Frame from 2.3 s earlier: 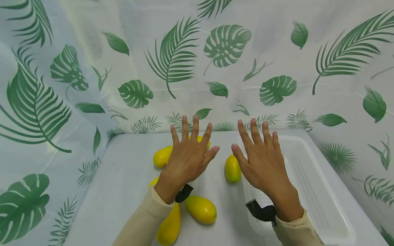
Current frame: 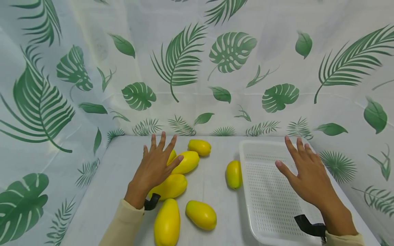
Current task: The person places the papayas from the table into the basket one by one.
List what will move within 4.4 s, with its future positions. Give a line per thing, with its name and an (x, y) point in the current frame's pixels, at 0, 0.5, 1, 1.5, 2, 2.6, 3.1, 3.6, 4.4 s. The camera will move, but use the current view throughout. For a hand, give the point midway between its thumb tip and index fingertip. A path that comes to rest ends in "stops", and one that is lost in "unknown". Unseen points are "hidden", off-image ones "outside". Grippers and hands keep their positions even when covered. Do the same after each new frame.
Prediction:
left hand: (186, 146) (179, 150) (174, 155) (171, 158) (169, 162) unknown
right hand: (287, 150) (296, 155) (308, 158) (314, 165) (317, 170) (318, 173) (320, 174) (320, 175) (319, 179)

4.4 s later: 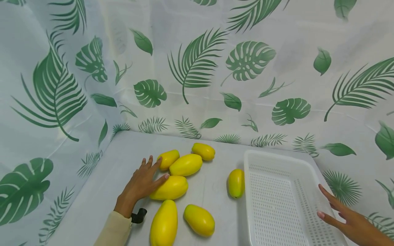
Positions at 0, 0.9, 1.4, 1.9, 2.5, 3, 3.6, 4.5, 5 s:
white plastic basket: (287, 202) (287, 202) (287, 202) (284, 200) (278, 199) (277, 200) (275, 200) (272, 200) (270, 200)
yellow papaya with green tip: (236, 184) (236, 184) (236, 184) (236, 184) (229, 182) (225, 181) (226, 181) (225, 181) (222, 181)
right hand: (324, 197) (322, 196) (321, 197) (319, 197) (314, 196) (312, 196) (310, 196) (308, 197) (305, 196)

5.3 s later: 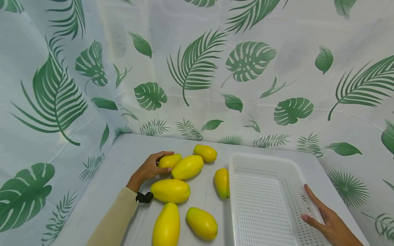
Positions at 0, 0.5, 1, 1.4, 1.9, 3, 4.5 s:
small yellow papaya: (170, 162) (167, 163) (166, 161) (173, 159) (183, 161) (206, 173) (231, 188)
left hand: (180, 160) (177, 161) (176, 159) (182, 157) (192, 160) (215, 172) (239, 185)

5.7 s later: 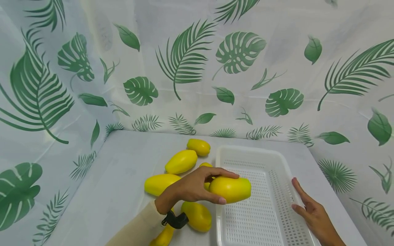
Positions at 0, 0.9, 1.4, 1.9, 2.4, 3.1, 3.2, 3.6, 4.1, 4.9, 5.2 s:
small yellow papaya: (230, 189) (235, 201) (237, 209) (239, 216) (240, 220) (240, 226) (238, 230) (253, 231) stops
left hand: (239, 187) (243, 200) (245, 207) (248, 215) (249, 220) (249, 226) (248, 226) (247, 220) (240, 212) (215, 200) (206, 200)

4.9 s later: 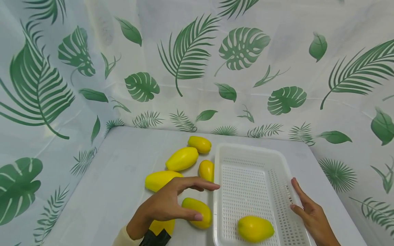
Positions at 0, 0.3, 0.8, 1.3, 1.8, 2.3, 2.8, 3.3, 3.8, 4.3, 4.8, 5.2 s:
large yellow papaya: (161, 221) (161, 221) (161, 221) (161, 221) (161, 221) (160, 218) (162, 218) (163, 219) (166, 219) (164, 212) (172, 202) (183, 195)
left hand: (217, 198) (207, 198) (190, 200) (183, 204) (179, 208) (177, 209) (179, 212) (177, 213) (179, 215) (176, 209) (181, 201) (190, 196)

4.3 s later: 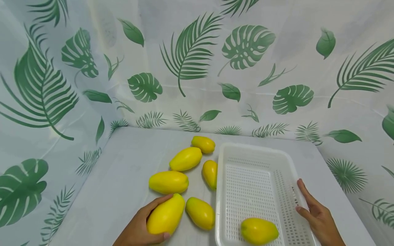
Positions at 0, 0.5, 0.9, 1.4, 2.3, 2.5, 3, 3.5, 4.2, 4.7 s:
large yellow papaya: (166, 215) (172, 207) (181, 200) (195, 194) (217, 189) (220, 188) (231, 186) (240, 187) (243, 189) (245, 193)
left hand: (180, 210) (184, 202) (194, 197) (206, 192) (228, 187) (231, 186) (241, 184) (249, 185) (254, 189) (256, 192)

